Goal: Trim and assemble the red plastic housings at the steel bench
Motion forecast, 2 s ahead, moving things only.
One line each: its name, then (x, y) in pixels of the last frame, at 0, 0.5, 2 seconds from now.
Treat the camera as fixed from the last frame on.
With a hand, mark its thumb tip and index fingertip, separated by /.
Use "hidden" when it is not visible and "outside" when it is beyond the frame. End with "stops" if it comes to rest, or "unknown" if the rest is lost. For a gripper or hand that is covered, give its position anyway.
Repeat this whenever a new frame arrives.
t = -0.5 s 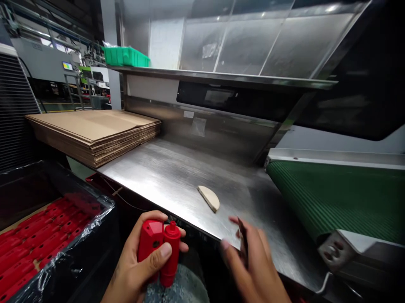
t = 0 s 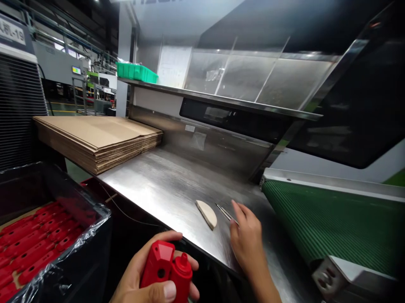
red plastic housings: (167, 274) (192, 288) (186, 212)
beige half-round scraper: (207, 214) (207, 214) (198, 204)
left hand: (177, 284)/(181, 236) (201, 272)/(191, 257) (188, 222)/(192, 202)
right hand: (235, 223)/(232, 208) (234, 230)/(233, 214) (203, 206)/(198, 203)

